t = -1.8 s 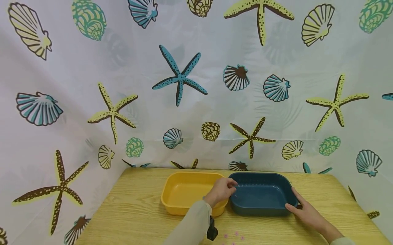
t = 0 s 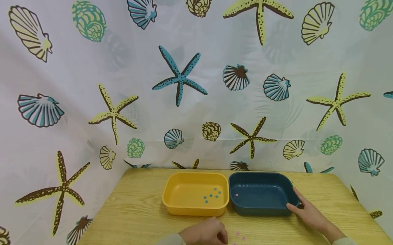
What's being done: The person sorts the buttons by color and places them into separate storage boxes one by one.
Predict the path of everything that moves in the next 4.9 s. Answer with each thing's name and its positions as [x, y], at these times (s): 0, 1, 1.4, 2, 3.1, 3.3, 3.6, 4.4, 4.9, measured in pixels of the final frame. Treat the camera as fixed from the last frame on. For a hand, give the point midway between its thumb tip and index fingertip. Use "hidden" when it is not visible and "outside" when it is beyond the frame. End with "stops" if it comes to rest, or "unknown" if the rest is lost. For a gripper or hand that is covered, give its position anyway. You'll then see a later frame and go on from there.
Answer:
small pink button: hidden hidden hidden [232, 224] [241, 198] [243, 197] [244, 195] [245, 194] hidden
left hand: [213, 233] [212, 233] [211, 229] [219, 214] [229, 191] [229, 189] [230, 188] [231, 187] [229, 185]

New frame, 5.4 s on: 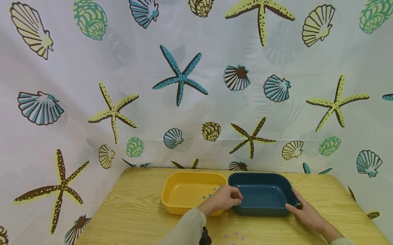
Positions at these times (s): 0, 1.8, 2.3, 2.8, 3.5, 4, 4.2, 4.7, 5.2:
small pink button: [226, 236] [226, 236] hidden hidden hidden [233, 217] [235, 210] [238, 196] [240, 193]
left hand: [227, 193] [213, 224] [214, 225] [214, 225] [213, 219] [221, 207] [222, 202] [226, 190] [227, 186]

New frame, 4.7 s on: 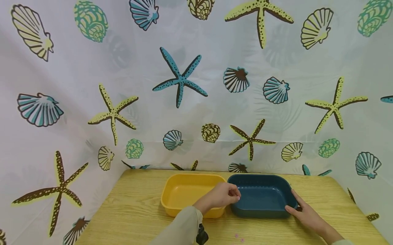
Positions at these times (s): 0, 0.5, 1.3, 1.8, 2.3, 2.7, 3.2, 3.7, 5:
small pink button: [238, 198] [240, 195] [243, 192] [243, 191] [238, 200] stops
left hand: [225, 191] [227, 188] [229, 185] [229, 184] [228, 182] [230, 188] [229, 209] [222, 231] [221, 234]

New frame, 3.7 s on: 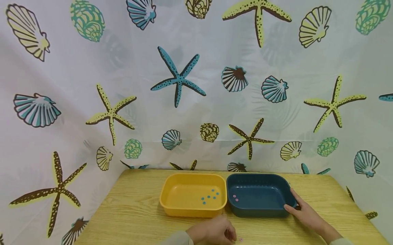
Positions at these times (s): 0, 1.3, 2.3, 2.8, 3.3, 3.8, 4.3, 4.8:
small pink button: hidden hidden hidden [232, 223] [236, 213] [242, 204] [244, 199] [248, 199]
left hand: [220, 231] [220, 233] [216, 221] [218, 213] [223, 204] [228, 196] [231, 192] [234, 192]

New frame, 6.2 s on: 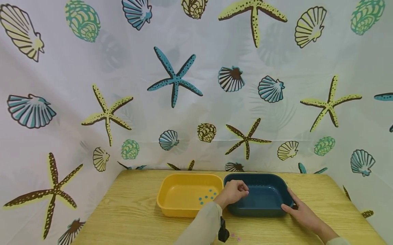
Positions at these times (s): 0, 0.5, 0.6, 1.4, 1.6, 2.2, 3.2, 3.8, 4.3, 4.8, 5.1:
small pink button: [233, 235] [233, 235] [233, 235] hidden hidden hidden hidden [232, 226] [234, 216] [237, 202] [239, 199]
left hand: [233, 185] [228, 186] [227, 189] [221, 219] [220, 222] [219, 226] [217, 224] [218, 217] [221, 207] [224, 195] [226, 192]

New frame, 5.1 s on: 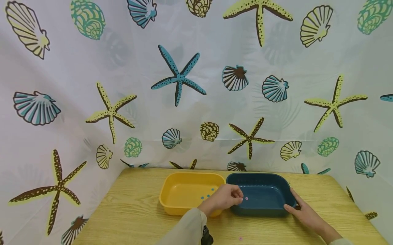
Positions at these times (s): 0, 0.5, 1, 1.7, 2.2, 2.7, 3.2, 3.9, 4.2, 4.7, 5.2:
small pink button: [241, 199] [242, 196] [243, 194] [241, 189] [241, 187] [241, 187] [239, 193] stops
left hand: [228, 192] [229, 189] [230, 186] [228, 182] [227, 180] [228, 180] [227, 178] [228, 191] [226, 204] [223, 220] [226, 226]

